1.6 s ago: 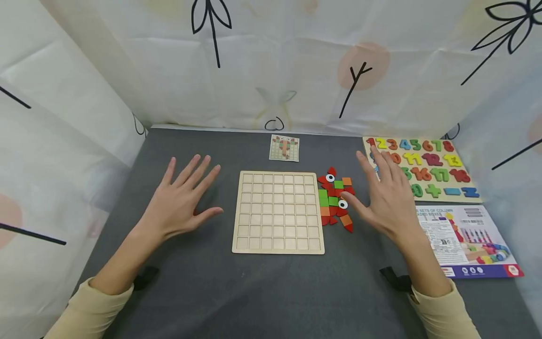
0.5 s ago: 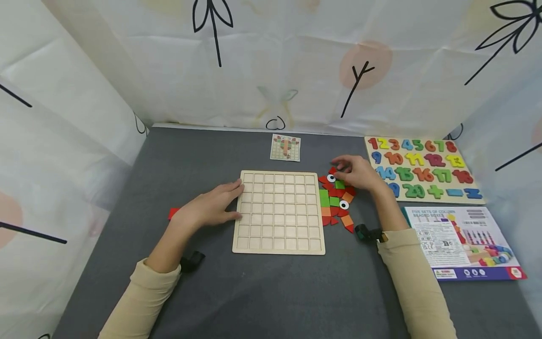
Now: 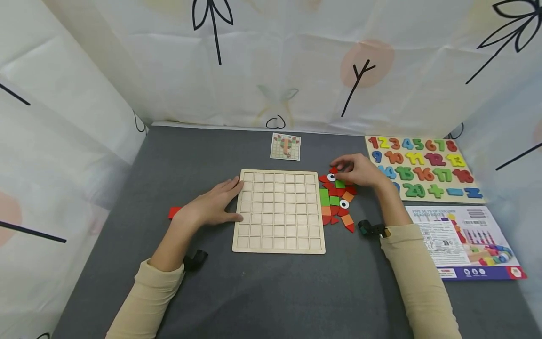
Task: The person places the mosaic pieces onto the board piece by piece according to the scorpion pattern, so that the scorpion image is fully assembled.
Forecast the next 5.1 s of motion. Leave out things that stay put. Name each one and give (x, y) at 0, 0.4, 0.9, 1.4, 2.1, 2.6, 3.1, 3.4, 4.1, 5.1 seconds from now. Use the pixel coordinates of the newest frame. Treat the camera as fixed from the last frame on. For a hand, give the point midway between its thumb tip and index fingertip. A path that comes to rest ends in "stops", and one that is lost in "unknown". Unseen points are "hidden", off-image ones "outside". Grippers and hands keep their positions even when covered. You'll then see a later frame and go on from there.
red quarter-circle mosaic piece: (334, 170) (334, 170) (334, 169) (336, 167) (320, 179) (311, 189) stops
right hand: (333, 172) (335, 171) (334, 170) (337, 169) (321, 182) (313, 191) (311, 189) (311, 190) (306, 190) (307, 193)

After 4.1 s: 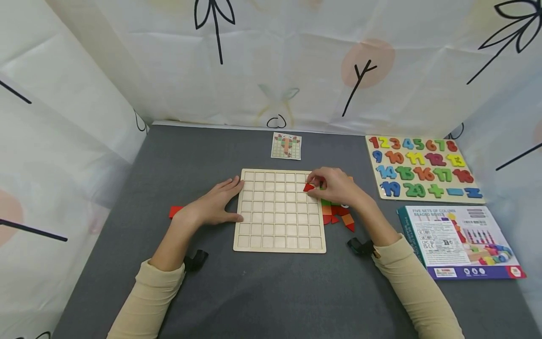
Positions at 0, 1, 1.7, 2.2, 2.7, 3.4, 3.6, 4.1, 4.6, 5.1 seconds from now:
green square mosaic piece: (325, 193) (325, 193) (325, 193) (325, 193) (325, 193) (326, 190) (320, 190) (303, 187) stops
right hand: (307, 189) (308, 193) (311, 187) (326, 192) (326, 194) (328, 193) (322, 191) (304, 188) (302, 187) (325, 176)

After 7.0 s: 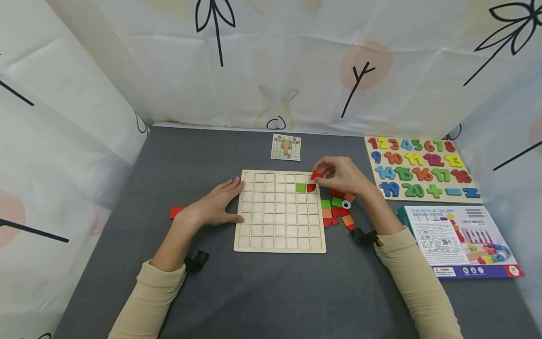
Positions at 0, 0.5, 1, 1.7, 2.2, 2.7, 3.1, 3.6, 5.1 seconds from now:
red quarter-circle mosaic piece: (317, 176) (305, 174) (301, 177) stops
right hand: (314, 177) (303, 175) (298, 175) (298, 175) (296, 178) (300, 178) (318, 174) (337, 176) (324, 175)

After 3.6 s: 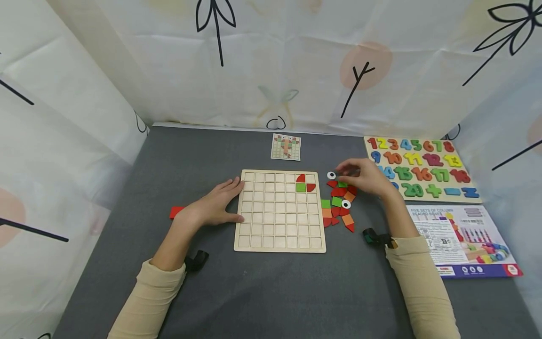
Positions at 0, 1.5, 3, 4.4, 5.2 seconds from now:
round white eye piece: (331, 175) (326, 173) (290, 178) stops
right hand: (337, 175) (324, 175) (286, 178) (323, 173) (329, 183)

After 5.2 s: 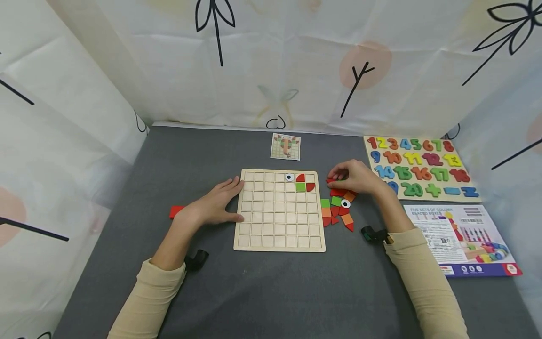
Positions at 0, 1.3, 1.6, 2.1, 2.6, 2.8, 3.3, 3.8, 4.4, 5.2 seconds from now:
red quarter-circle mosaic piece: (330, 181) (305, 180) (296, 183) (291, 185) stops
right hand: (329, 183) (302, 183) (293, 187) (288, 189) (289, 188) (294, 188) (315, 188) (332, 200) (332, 215) (331, 215)

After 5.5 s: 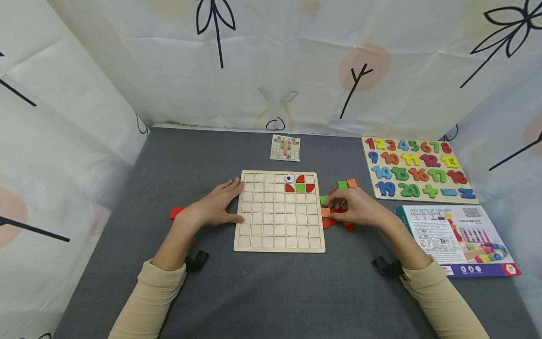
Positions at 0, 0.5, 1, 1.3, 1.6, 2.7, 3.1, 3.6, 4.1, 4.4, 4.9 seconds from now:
orange square mosaic piece: (326, 212) (326, 212) (317, 201) (300, 195) (288, 195) (280, 187) stops
right hand: (327, 214) (327, 215) (317, 204) (299, 197) (288, 196) (278, 188) (279, 189) (291, 189) (328, 183) (337, 184) (336, 192)

